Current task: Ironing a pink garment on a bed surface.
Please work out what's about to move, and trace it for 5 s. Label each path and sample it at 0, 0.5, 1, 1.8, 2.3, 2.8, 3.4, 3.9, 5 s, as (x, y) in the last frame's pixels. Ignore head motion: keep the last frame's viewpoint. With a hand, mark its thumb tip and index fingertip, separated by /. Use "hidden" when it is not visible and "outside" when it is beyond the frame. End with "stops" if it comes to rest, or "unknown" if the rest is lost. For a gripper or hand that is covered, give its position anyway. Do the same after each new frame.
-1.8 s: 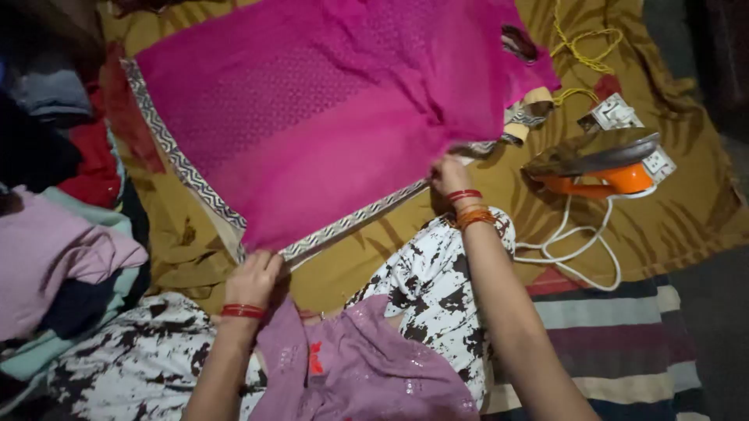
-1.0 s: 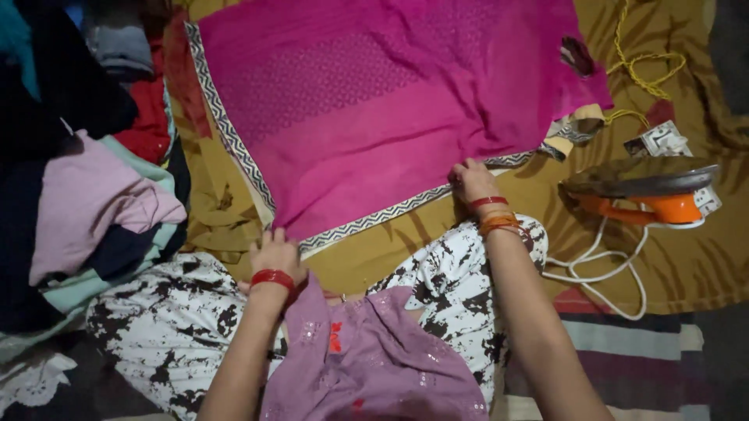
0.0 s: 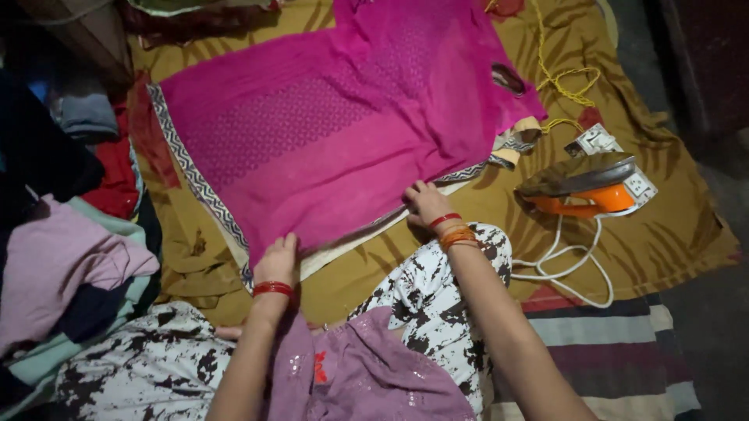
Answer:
pink garment with zigzag border: (339, 123) (336, 130) (339, 126) (339, 109) (375, 33) (320, 98) (330, 143) (348, 136) (349, 113)
left hand: (290, 256)/(292, 244) (299, 285)/(301, 271) (298, 272)/(300, 264) (138, 255)/(135, 235) outside (100, 294)/(114, 268) (278, 263)/(277, 237) (401, 199)/(377, 166) (260, 223)/(251, 181)
right hand: (413, 220)/(407, 196) (410, 203)/(408, 195) (419, 196)/(419, 184) (409, 208)/(402, 195) (469, 35)/(474, 22) (439, 165)/(440, 152) (426, 180)/(425, 170) (400, 193)/(399, 181) (345, 194)/(339, 176)

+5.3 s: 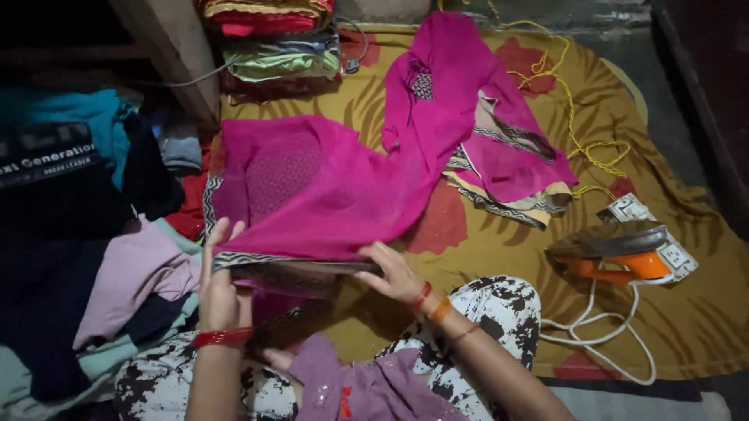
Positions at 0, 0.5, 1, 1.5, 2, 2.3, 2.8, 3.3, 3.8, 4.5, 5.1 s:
pink garment with zigzag border: (374, 187) (367, 199) (366, 206) (382, 180) (387, 185) (389, 195) (408, 195) (368, 82) (346, 125) (364, 175) (367, 181)
left hand: (226, 249)/(224, 222) (202, 265)/(203, 246) (194, 271)/(197, 252) (203, 269)/(209, 244) (187, 257)/(196, 238) (166, 264)/(179, 259) (234, 260)/(226, 228) (165, 112)/(133, 74) (220, 248)/(218, 211) (239, 286)/(243, 266) (292, 290)/(295, 277)
right hand: (363, 272)/(362, 254) (425, 282)/(418, 271) (405, 284)/(396, 276) (471, 181)/(478, 164) (505, 202)/(500, 191) (514, 218)/(513, 211) (599, 173)/(611, 169) outside (536, 145)/(535, 140) (517, 217)/(519, 209) (414, 254)/(412, 247)

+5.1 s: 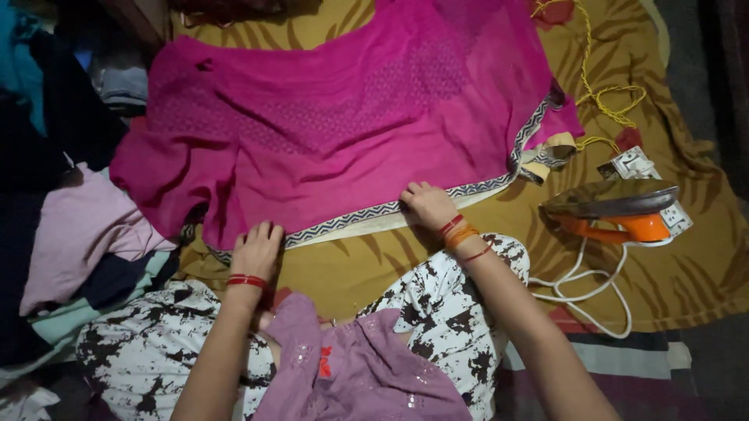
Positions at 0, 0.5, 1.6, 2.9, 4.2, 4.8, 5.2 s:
pink garment with zigzag border: (357, 123) (347, 133) (349, 135) (349, 125) (344, 107) (361, 144) (353, 138)
left hand: (273, 246)/(276, 232) (285, 251)/(283, 231) (279, 252)/(276, 239) (293, 248)/(287, 231) (190, 251)/(197, 240) (233, 290)/(236, 287) (313, 231)/(314, 217)
right hand: (407, 209)/(406, 201) (417, 217)/(416, 212) (416, 216)/(416, 208) (494, 172)/(492, 157) (498, 169)/(497, 161) (500, 206)/(501, 204) (412, 199)/(417, 197)

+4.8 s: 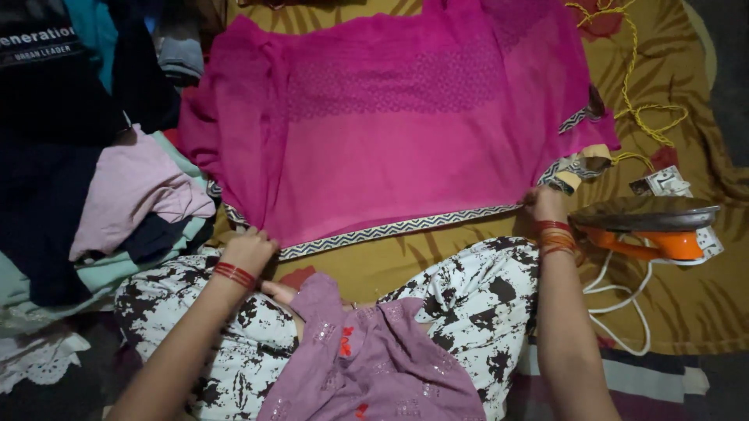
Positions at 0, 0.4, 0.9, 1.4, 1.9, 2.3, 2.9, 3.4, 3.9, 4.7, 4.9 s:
pink garment with zigzag border: (398, 123) (392, 115) (386, 117) (379, 125) (379, 126) (376, 126) (371, 124) (382, 124) (390, 119) stops
left hand: (265, 250)/(267, 248) (346, 201)/(348, 188) (316, 164)/(303, 134) (301, 157)/(297, 158) (297, 157)/(294, 158) (292, 153)/(289, 154) (288, 136)/(278, 139) (359, 238)/(348, 218) (329, 224)/(331, 215) (313, 222)/(318, 207) (297, 215)/(299, 209)
right hand: (526, 198)/(527, 195) (443, 180)/(447, 179) (396, 153)/(405, 126) (409, 136)/(414, 131) (406, 120)/(411, 114) (411, 112)/(416, 109) (458, 184)/(467, 151) (408, 216)/(400, 206) (415, 205)/(413, 192) (419, 209)/(411, 200) (421, 212)/(413, 197)

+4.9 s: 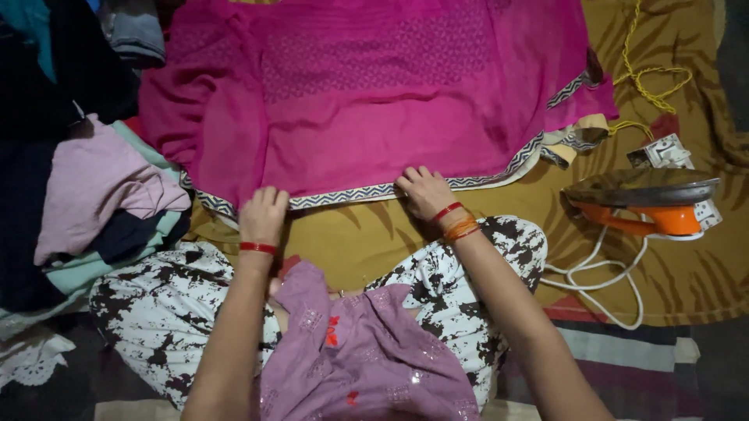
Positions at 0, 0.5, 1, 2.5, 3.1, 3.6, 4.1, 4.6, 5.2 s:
pink garment with zigzag border: (374, 99) (383, 95) (374, 109) (380, 136) (388, 147) (387, 134) (380, 124) (375, 122) (368, 118)
left hand: (280, 204)/(281, 198) (269, 208)/(273, 207) (279, 251)/(282, 247) (283, 69)/(279, 68) outside (308, 66)/(290, 30) (333, 120)/(318, 91) (299, 130)/(277, 106) (315, 174)/(300, 146)
right hand: (408, 199)/(400, 184) (442, 165)/(444, 164) (501, 179)/(499, 178) (393, 86)/(397, 68) outside (356, 63)/(361, 28) (332, 120)/(330, 88) (439, 124)/(460, 101) (421, 145)/(440, 117)

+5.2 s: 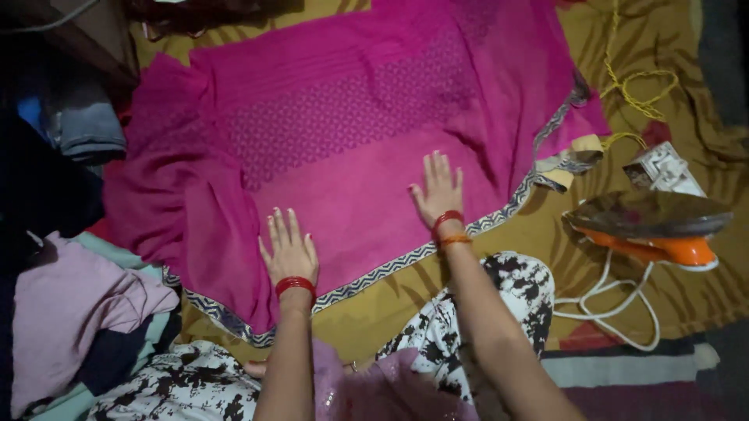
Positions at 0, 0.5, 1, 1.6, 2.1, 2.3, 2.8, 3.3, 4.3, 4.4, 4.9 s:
pink garment with zigzag border: (351, 146) (354, 153) (352, 149) (341, 154) (383, 144) stops
orange and white electric iron: (652, 228) (652, 228) (652, 228) (652, 228) (652, 228) (652, 228) (645, 215) (530, 195) (466, 215) (464, 219) (449, 210)
left hand: (307, 236)/(288, 210) (335, 243)/(313, 217) (332, 241)/(311, 213) (328, 242)/(308, 213) (328, 236)/(309, 208) (340, 233)/(317, 208) (416, 225)/(401, 195) (406, 225)/(390, 194) (365, 236)/(349, 207) (363, 237)/(346, 209) (354, 237)/(339, 210)
right hand: (412, 185)/(428, 154) (422, 197)/(446, 175) (395, 206)/(406, 174) (453, 181)/(478, 163) (631, 198)/(663, 208) (692, 256)/(736, 277) (631, 230)/(641, 227) (525, 182)/(530, 173) (450, 209)/(461, 192) (447, 215)/(460, 195) (434, 202)/(446, 185)

